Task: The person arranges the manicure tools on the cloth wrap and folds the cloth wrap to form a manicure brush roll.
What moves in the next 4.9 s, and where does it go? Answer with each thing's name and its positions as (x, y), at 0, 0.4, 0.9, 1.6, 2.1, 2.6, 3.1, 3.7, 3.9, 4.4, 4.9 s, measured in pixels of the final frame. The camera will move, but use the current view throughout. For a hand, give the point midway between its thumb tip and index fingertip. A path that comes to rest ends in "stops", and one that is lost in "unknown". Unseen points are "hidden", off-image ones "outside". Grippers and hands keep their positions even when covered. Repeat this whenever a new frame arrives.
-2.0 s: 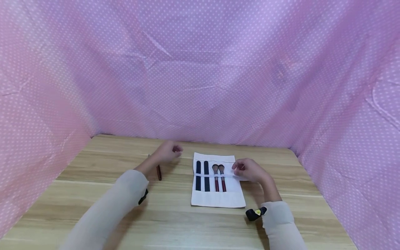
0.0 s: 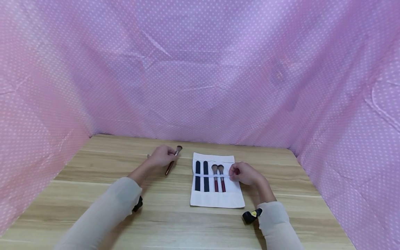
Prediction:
red-handled brush: (173, 160) (197, 156) (217, 156) (226, 158) (226, 159) (225, 159) (225, 160) (225, 161) (225, 162) (226, 166) (228, 171)
left hand: (176, 158) (198, 154) (218, 151) (226, 155) (226, 155) (223, 150) (223, 152) (223, 153) (223, 155) (225, 158) (228, 163)

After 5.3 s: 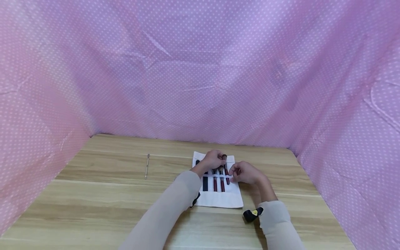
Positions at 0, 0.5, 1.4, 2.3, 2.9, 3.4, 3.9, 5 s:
red-handled brush: (226, 169) (226, 169) (226, 169) (226, 173) (227, 176) stops
left hand: (225, 162) (225, 160) (228, 159) (224, 162) (227, 167) (226, 166) (206, 155) (148, 162)

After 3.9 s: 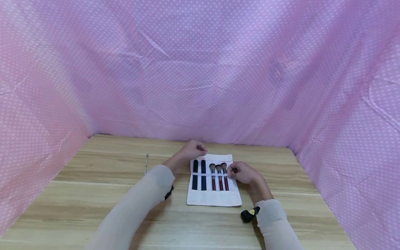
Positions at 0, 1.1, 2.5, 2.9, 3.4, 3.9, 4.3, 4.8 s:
thin metal cuticle pusher: (146, 165) (146, 167) (159, 161) (189, 158) (219, 155) (228, 158) (227, 160) (227, 165)
left hand: (205, 154) (146, 162) (159, 156) (190, 149) (219, 149) (227, 154) stops

